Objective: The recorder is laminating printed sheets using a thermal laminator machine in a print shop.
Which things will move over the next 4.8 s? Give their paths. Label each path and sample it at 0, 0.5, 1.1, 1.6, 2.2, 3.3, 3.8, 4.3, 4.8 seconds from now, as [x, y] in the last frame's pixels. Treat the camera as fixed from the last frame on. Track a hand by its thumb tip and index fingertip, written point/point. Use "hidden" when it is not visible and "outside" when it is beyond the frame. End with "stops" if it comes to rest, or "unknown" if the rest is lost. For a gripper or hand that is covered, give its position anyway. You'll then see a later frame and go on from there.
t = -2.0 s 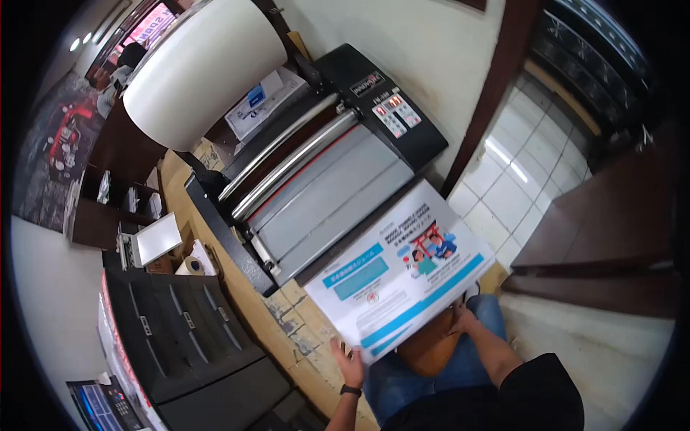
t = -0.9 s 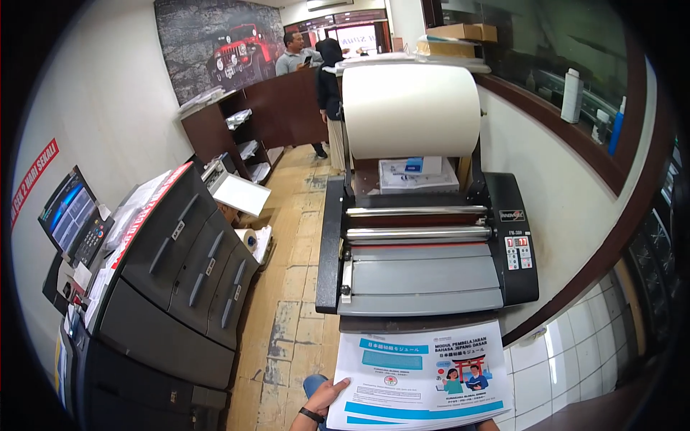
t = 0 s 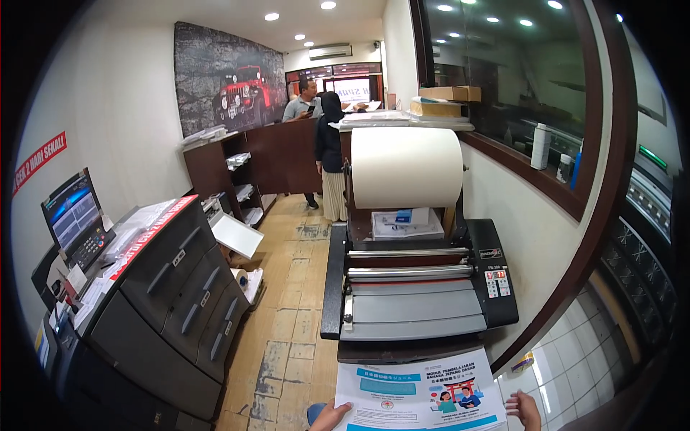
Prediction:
left hand: [349, 406]/[350, 402] [345, 403]/[340, 389] [346, 412]/[346, 400] [346, 408]/[341, 395] [349, 402]/[341, 392] [359, 370]/[354, 365] [339, 415]/[323, 400] outside outside/[343, 420]
right hand: [516, 393]/[509, 397] [483, 380]/[486, 377] [487, 386]/[491, 385] [488, 383]/[486, 383] [480, 375]/[485, 373] [487, 353]/[474, 359] [495, 394]/[504, 384] outside/[486, 410] outside/[495, 396]

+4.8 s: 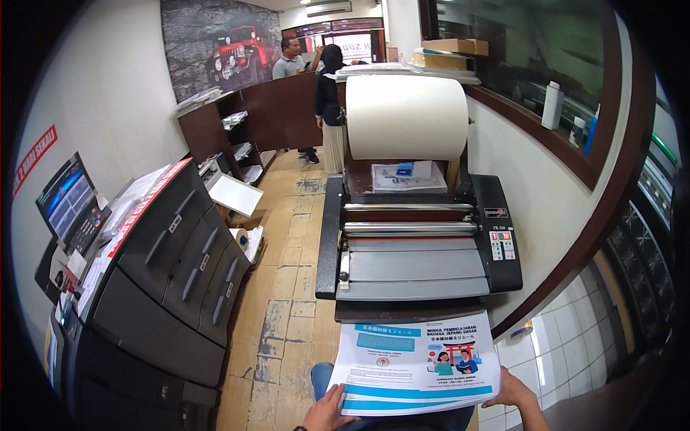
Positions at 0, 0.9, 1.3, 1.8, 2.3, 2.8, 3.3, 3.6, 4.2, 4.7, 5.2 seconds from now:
left hand: [353, 423]/[341, 384] [350, 343]/[344, 334] [346, 339]/[343, 336] [350, 349]/[344, 340] [344, 347]/[340, 337] [348, 345]/[344, 336] [350, 381]/[334, 354] [353, 429]/[344, 389] [359, 426]/[340, 386] [355, 427]/[341, 394] [348, 408]/[327, 373]
right hand: [482, 409]/[493, 367] [487, 332]/[488, 328] [483, 338]/[485, 320] [480, 345]/[482, 324] [477, 342]/[482, 331] [482, 345]/[484, 339] [480, 371]/[492, 340] [478, 418]/[495, 367] [478, 417]/[496, 369] [477, 417]/[495, 371] [486, 385]/[497, 354]

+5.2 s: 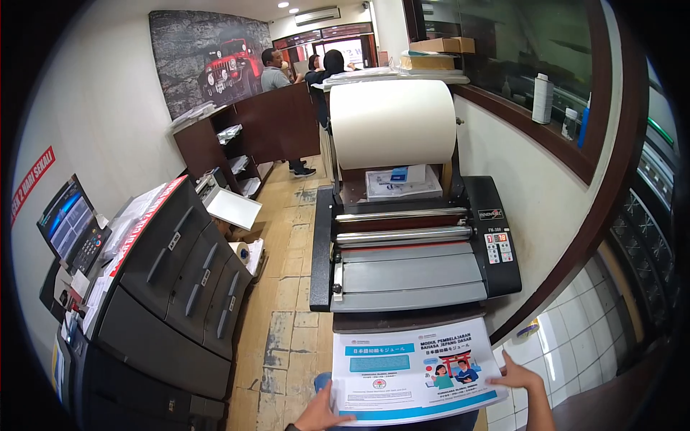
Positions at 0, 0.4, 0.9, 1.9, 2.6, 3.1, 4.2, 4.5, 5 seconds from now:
left hand: [351, 413]/[329, 381] [345, 344]/[351, 347] [345, 346]/[350, 349] [348, 333]/[344, 333] [351, 330]/[346, 336] [356, 339]/[349, 339] [402, 341]/[390, 341] [408, 340]/[393, 342] [408, 334]/[392, 339]
right hand: [488, 384]/[498, 352] [487, 331]/[481, 337] [481, 335]/[475, 342] [478, 323]/[480, 323] [476, 318]/[481, 316] [475, 322]/[476, 322] [432, 337]/[437, 332] [436, 339]/[443, 336] [440, 330]/[446, 330]

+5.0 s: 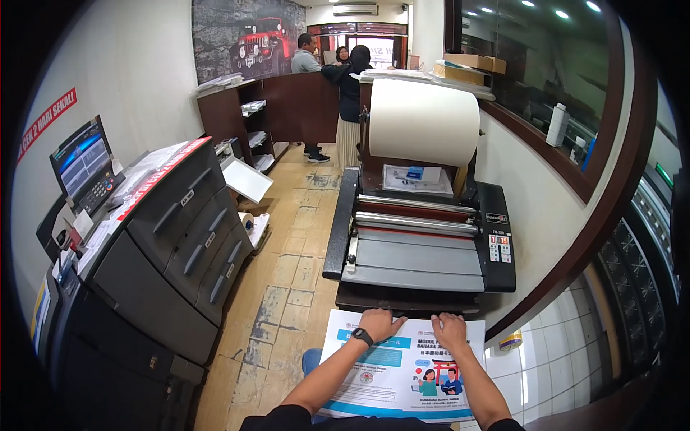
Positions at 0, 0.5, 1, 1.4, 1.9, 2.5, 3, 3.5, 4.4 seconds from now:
stack of printed cover sheets: [405, 365] [401, 367] [400, 370] [394, 373] [393, 372] [392, 370] [394, 364] stops
left hand: [403, 319]/[386, 323] [395, 322]/[382, 326] [398, 322]/[383, 325] [393, 325]/[377, 328] [387, 328]/[375, 330] [386, 327]/[378, 325] [393, 327]/[383, 320] [400, 323]/[389, 311] [398, 320]/[388, 314]
right hand: [432, 320]/[437, 322] [423, 320]/[430, 322] [426, 325]/[431, 327] [423, 325]/[429, 326] [417, 331]/[425, 330] [417, 329]/[424, 328] [419, 324]/[426, 314] stops

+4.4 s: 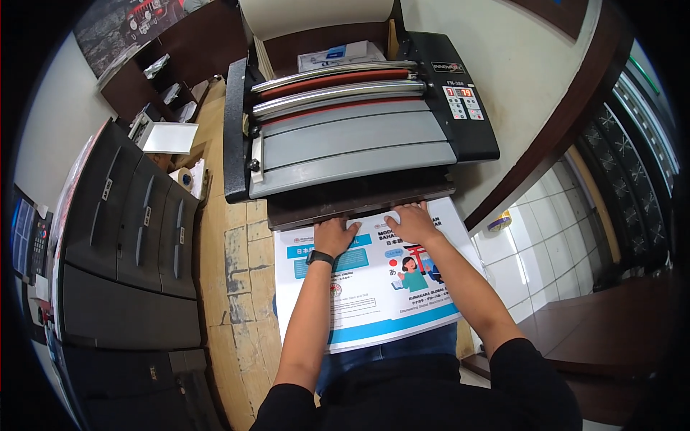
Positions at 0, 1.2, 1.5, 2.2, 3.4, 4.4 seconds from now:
left hand: [361, 225]/[349, 220] [360, 236]/[354, 230] [358, 231]/[351, 226] [354, 227]/[348, 227] [358, 230]/[343, 236] [359, 230]/[347, 238]

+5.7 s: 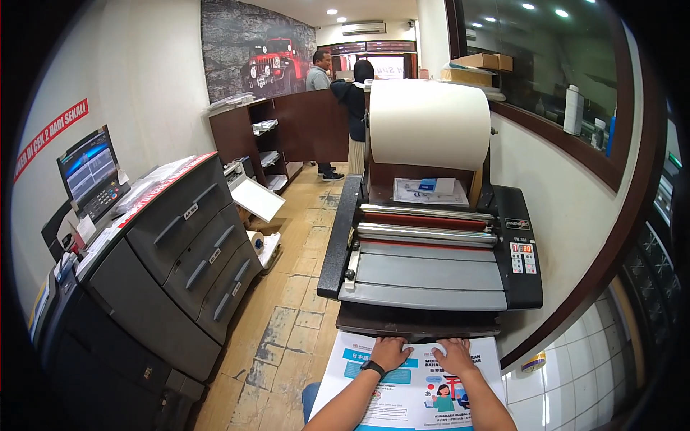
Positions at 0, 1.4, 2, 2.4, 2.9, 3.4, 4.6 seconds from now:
left hand: [411, 349]/[405, 342] [418, 351]/[408, 340] [422, 358]/[411, 341] [423, 357]/[413, 341] [422, 358]/[413, 340] [422, 357]/[413, 341] [419, 351]/[410, 336]

